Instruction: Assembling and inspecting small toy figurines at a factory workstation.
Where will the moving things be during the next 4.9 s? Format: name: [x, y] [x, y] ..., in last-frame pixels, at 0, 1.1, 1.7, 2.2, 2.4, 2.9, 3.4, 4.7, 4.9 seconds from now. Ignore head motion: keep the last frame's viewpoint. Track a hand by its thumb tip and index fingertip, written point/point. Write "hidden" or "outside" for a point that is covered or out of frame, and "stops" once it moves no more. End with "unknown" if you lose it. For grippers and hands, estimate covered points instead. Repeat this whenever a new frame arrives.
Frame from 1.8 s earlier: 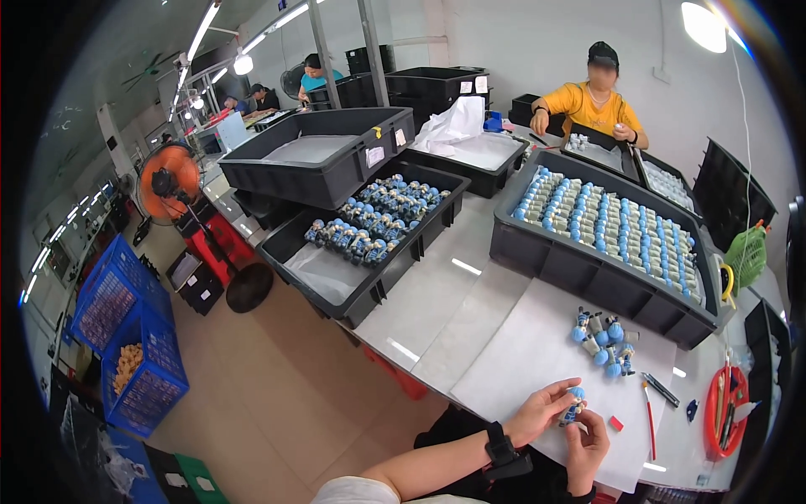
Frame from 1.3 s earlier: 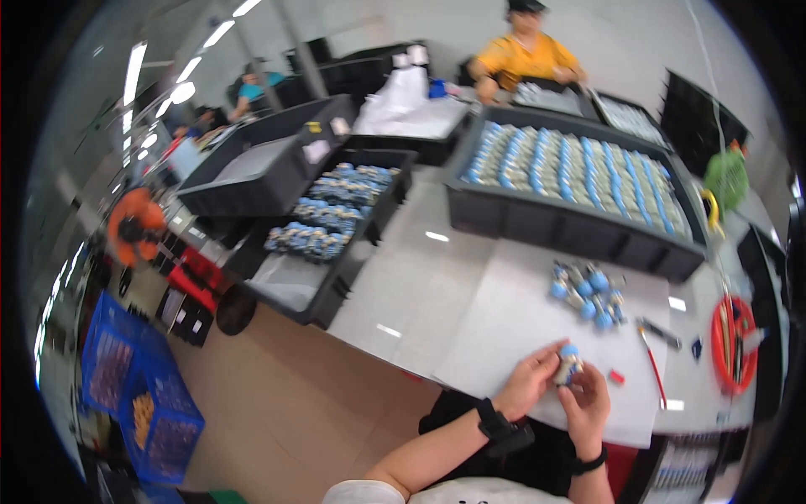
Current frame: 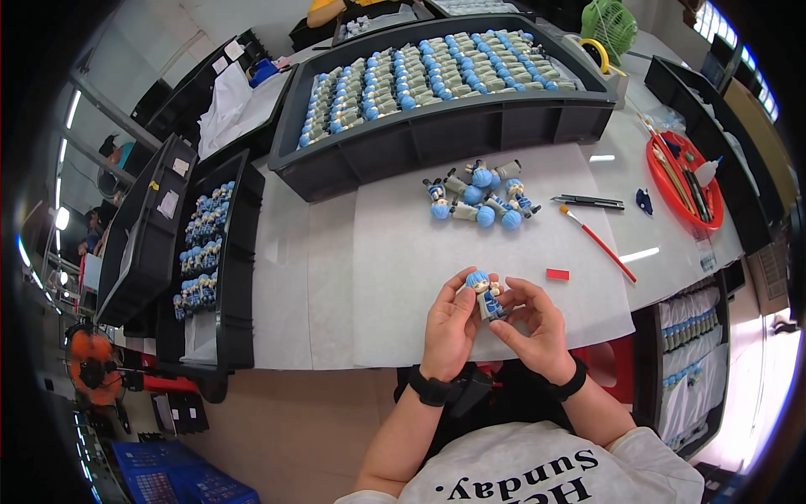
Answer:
blue-haired toy figurine: [485, 294] [487, 295] [489, 293] [490, 294] [491, 293] [489, 289] [491, 289] [478, 296] [594, 286]
left hand: [468, 289]/[476, 269] [464, 290]/[476, 269] [464, 287]/[477, 268] [467, 288]/[476, 267] [466, 287]/[476, 266] [464, 285]/[474, 274] [464, 286]/[474, 267] [454, 301]/[455, 273] [433, 293]/[435, 264]
right hand: [494, 327]/[508, 280] [499, 323]/[509, 279] [502, 320]/[512, 281] [504, 319]/[511, 281] [504, 319]/[511, 282] [511, 305]/[500, 293] [509, 309]/[506, 285] [497, 306]/[493, 284] [603, 299]/[606, 278]

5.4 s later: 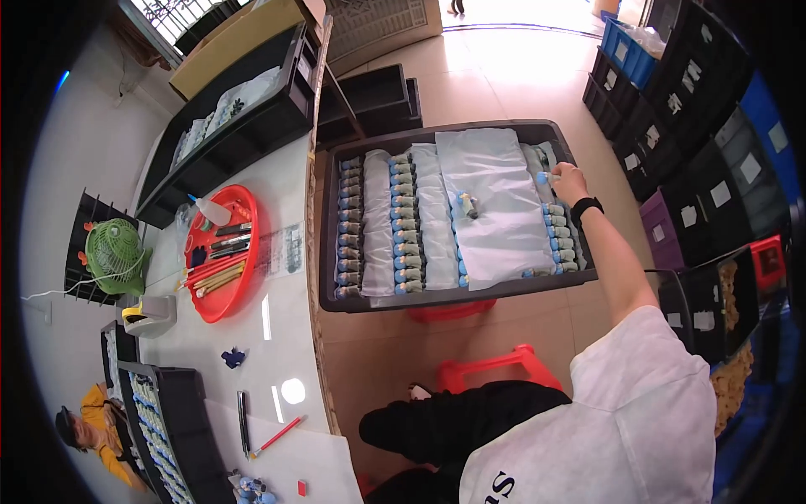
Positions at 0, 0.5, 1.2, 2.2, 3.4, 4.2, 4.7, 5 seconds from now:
blue-haired toy figurine: [549, 179] [548, 197] hidden hidden hidden hidden hidden hidden
blue-haired toy figurine: [249, 485] [249, 485] [249, 485] [249, 485] [261, 472] outside stops
left hand: outside outside outside outside [376, 494]/[353, 489] outside stops
right hand: [554, 179]/[552, 173] [545, 193]/[542, 189] [539, 178]/[540, 188] [460, 144]/[460, 126] [271, 453]/[260, 443] outside outside outside

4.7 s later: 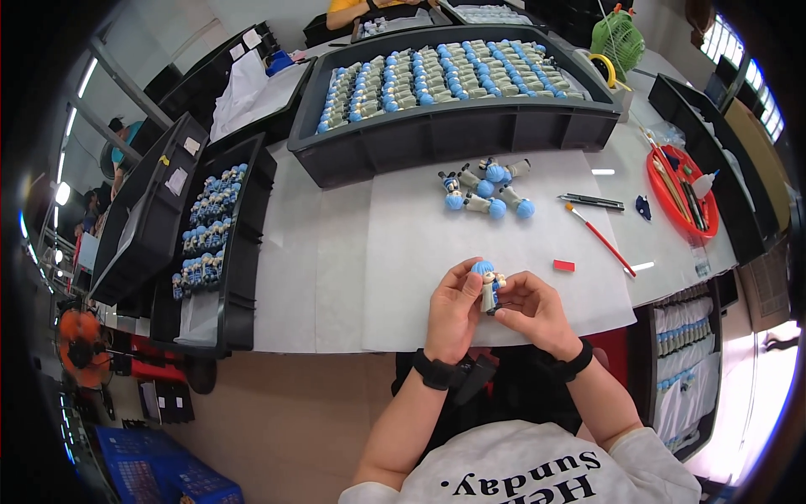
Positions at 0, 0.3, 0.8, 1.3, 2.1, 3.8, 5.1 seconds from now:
blue-haired toy figurine: [489, 286] [487, 285] [489, 290] [518, 294] stops
small red eraser block: [563, 265] [563, 265] [563, 265] [570, 281] [546, 295] [531, 292] [564, 270]
left hand: [473, 274]/[481, 260] [472, 273]/[479, 259] [475, 276]/[485, 265] [509, 285]/[509, 268] [511, 282]/[516, 268] [515, 287]/[515, 272] [506, 282]/[513, 271]
right hand: [500, 315]/[501, 291] [500, 315]/[502, 289] [527, 309]/[528, 279] [574, 297]/[571, 281] [552, 299]/[547, 284] [539, 293]/[564, 296] [590, 219]/[589, 210]

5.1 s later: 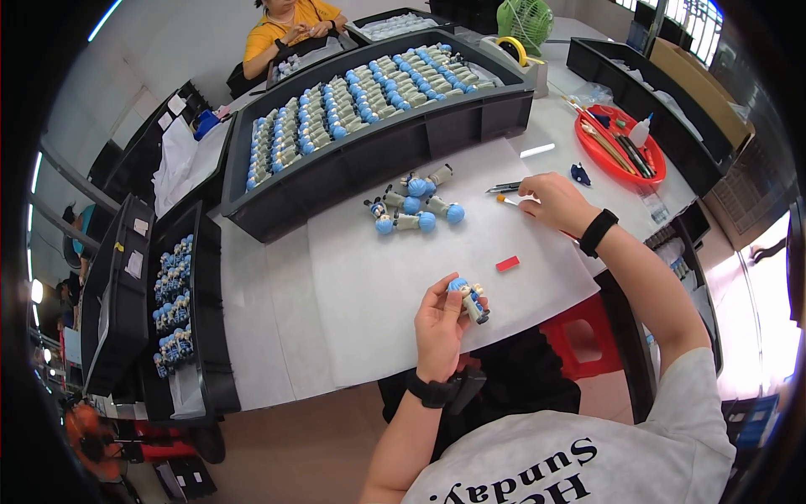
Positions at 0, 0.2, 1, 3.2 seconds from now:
black craft knife: [514, 188] [518, 186] [530, 289] [530, 293]
right hand: [529, 203]/[526, 195] [526, 191]/[518, 180] [499, 302]/[508, 296] [492, 305]/[508, 297]

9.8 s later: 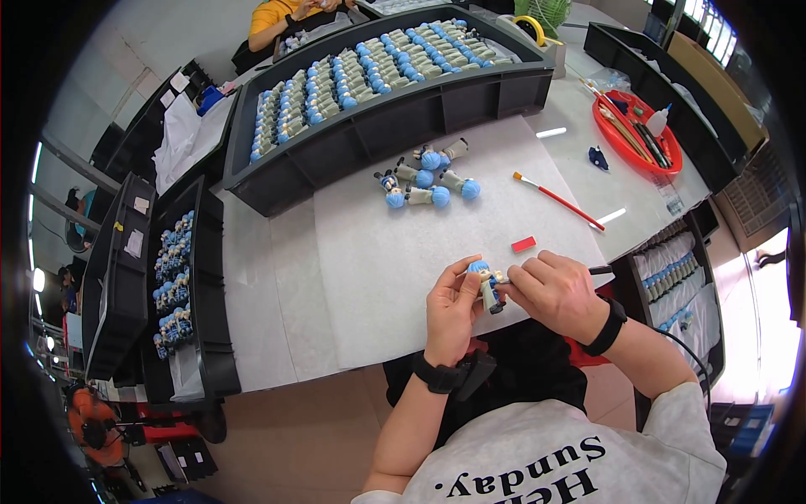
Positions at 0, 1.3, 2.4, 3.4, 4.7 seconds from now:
red-handled paintbrush: [559, 200] [559, 200] [557, 307] [557, 201] [554, 203]
left hand: [473, 272]/[480, 256] [465, 273]/[472, 256] [468, 270]/[474, 252] [468, 273]/[474, 254] [461, 281]/[459, 256]

